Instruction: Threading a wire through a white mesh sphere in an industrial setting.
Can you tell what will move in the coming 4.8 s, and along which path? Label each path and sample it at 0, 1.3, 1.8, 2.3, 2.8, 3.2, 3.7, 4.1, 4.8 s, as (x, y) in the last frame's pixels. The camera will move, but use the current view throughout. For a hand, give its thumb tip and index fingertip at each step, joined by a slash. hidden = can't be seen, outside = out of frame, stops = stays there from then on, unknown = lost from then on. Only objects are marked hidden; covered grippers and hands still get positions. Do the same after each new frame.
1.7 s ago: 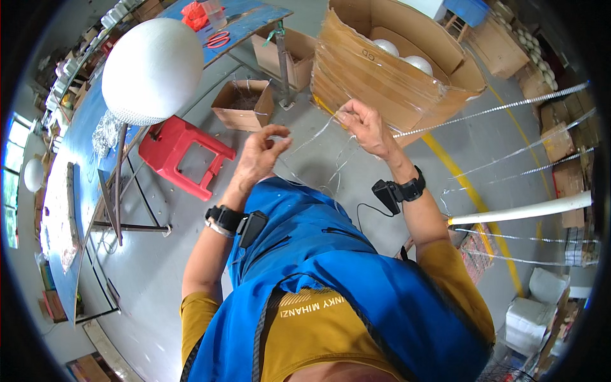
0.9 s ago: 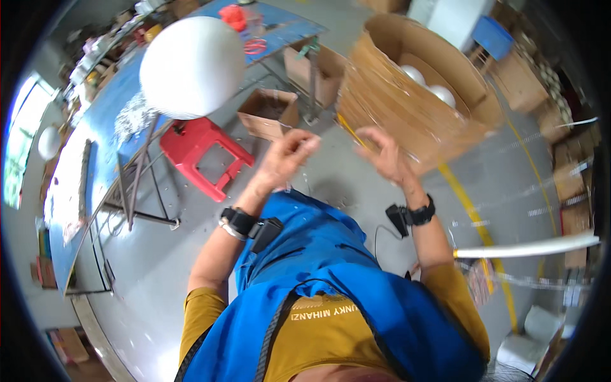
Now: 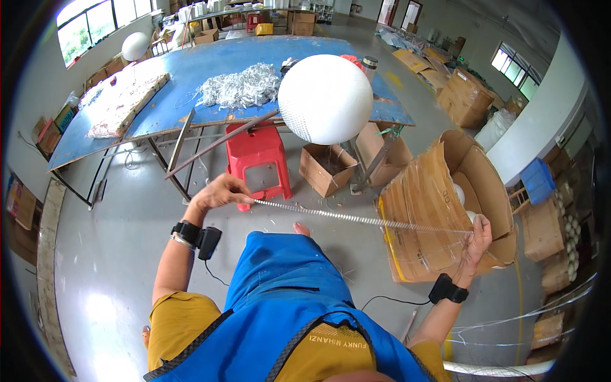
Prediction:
thin silver mirror-tile strip: (353, 218) (322, 213) (328, 217) (342, 186) (315, 156) (315, 154) (320, 147) (322, 142) (320, 131)
left hand: (251, 202)/(249, 201) (294, 208)/(294, 212) (323, 219)/(322, 219) (311, 150)/(303, 102) (303, 112)/(283, 85) (303, 114)/(282, 81) (302, 115)/(276, 81) (303, 109)/(279, 81) (311, 117)/(280, 80)
right hand: (477, 219)/(476, 217) (353, 218)/(352, 225) (328, 223)/(323, 221) (342, 189)/(337, 192) (316, 160)/(313, 162) (316, 159)/(313, 160) (321, 152)/(319, 152) (324, 147)/(320, 149) (321, 133)/(317, 134)

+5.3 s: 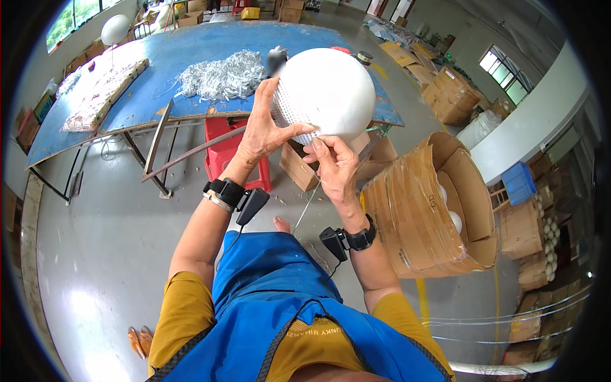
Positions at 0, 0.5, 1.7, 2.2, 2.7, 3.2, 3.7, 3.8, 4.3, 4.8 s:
white foam sphere with mirror tiles: (324, 97) hidden (322, 100) (323, 100) (325, 108) (326, 111) (327, 116) (327, 114) (324, 115) (326, 121)
thin silver mirror-tile strip: (315, 137) (315, 133) (314, 133) (316, 132) (334, 182) (340, 189) (326, 185) (326, 184) (324, 190) (322, 193)
right hand: (318, 142)/(312, 142) (316, 137)/(311, 137) (315, 137)/(311, 138) (316, 135)/(313, 141) (342, 204)/(338, 213) (349, 213)/(343, 221) (331, 205)/(325, 213) (329, 204)/(323, 212) (328, 215)/(323, 219) (325, 217)/(320, 221)

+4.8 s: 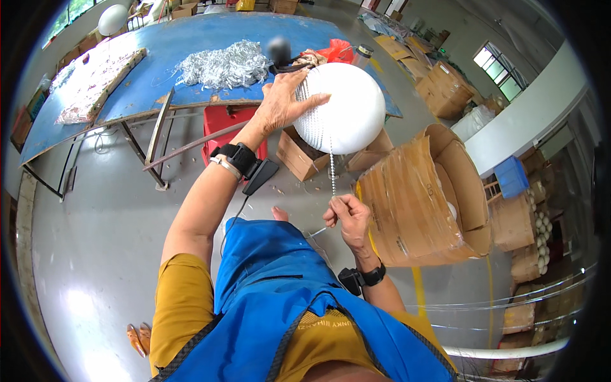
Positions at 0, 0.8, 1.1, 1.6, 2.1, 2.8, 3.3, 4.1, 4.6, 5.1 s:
white foam sphere with mirror tiles: (338, 108) (338, 112) (338, 110) (341, 103) (340, 110) (343, 106) (342, 99) (341, 102) (340, 96) (341, 95)
thin silver mirror-tile strip: (332, 178) (331, 170) (332, 169) (331, 177) (334, 185) (331, 168) (338, 181) (336, 177) (340, 163) (342, 155)
left hand: (324, 93)/(305, 79) (328, 84)/(309, 83) (328, 83)/(309, 81) (326, 90)/(302, 66) (321, 92)/(307, 83) (321, 97)/(303, 82) (320, 88)/(287, 64) (302, 75)/(299, 83) (313, 84)/(281, 63) (326, 117)/(291, 72)
right hand: (336, 200)/(329, 205) (332, 186)/(326, 193) (334, 184)/(327, 191) (332, 204)/(328, 208) (336, 212)/(330, 217) (333, 183)/(328, 189) (342, 209)/(337, 214) (341, 197)/(337, 203) (344, 176)/(339, 184) (344, 161)/(339, 169)

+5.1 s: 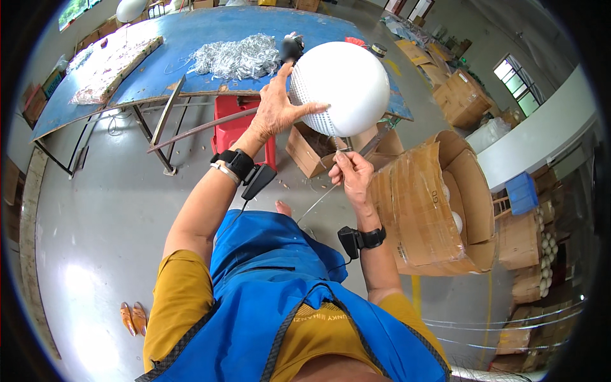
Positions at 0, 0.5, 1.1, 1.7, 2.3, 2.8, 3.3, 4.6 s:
white foam sphere with mirror tiles: (340, 89) (337, 87) (336, 89) (340, 92) (337, 93) (338, 98) (337, 92) (339, 103)
thin silver mirror-tile strip: (339, 150) (349, 176) (346, 157) (344, 151) (346, 173) (341, 166) (339, 157) (336, 174)
left hand: (323, 110)/(291, 64) (317, 88)/(289, 61) (316, 69)/(294, 56) (328, 97)/(292, 59) (321, 73)/(294, 51) (315, 82)/(307, 63) (325, 88)/(299, 56) (331, 79)/(321, 65)
right hand: (340, 156)/(336, 164) (356, 199)/(352, 205) (352, 175)/(346, 182) (347, 157)/(342, 166) (351, 195)/(346, 202) (344, 182)/(337, 189) (342, 173)/(334, 180) (337, 198)/(330, 205)

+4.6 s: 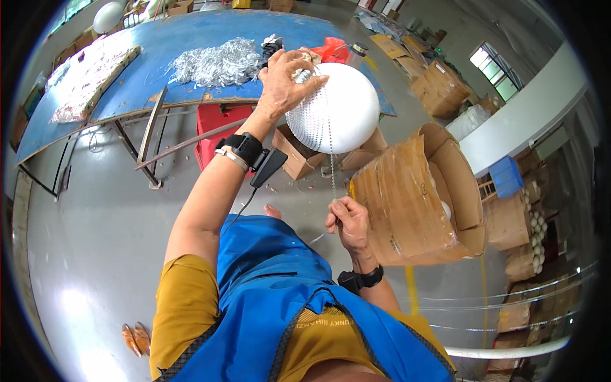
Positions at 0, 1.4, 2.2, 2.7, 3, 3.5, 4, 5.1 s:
white foam sphere with mirror tiles: (332, 108) (335, 112) (334, 108) (334, 105) (331, 101) (329, 84) (329, 89) (330, 91)
thin silver mirror-tile strip: (333, 179) (332, 169) (331, 188) (337, 192) (340, 195) (337, 197) (336, 180) (331, 182)
left hand: (324, 85)/(312, 70) (328, 100)/(308, 74) (320, 76)/(309, 77) (307, 83)/(306, 71) (314, 101)/(310, 73) (317, 134)/(308, 63) (318, 133)/(315, 94) (326, 137)/(320, 94)
right hand: (336, 202)/(330, 209) (333, 184)/(325, 192) (332, 214)/(327, 221) (339, 228)/(338, 235) (344, 239)/(341, 245) (347, 246)/(345, 251) (343, 227)/(341, 231) (337, 229)/(333, 231)

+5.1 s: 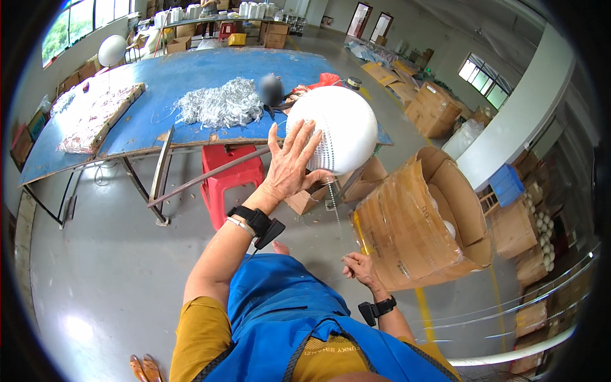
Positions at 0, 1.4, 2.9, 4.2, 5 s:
white foam sphere with mirror tiles: (331, 131) (337, 145) (336, 144) (334, 136) (333, 136)
thin silver mirror-tile strip: (337, 215) (338, 220) (340, 204) (351, 210) (347, 193)
left hand: (330, 175)/(322, 135) (326, 143)/(307, 114) (328, 131)/(306, 108) (315, 109)/(304, 104) (319, 112)/(297, 102)
right hand: (346, 259)/(342, 262) (338, 251)/(332, 253) (342, 224)/(334, 226) (362, 239)/(354, 242) (354, 209)/(346, 213)

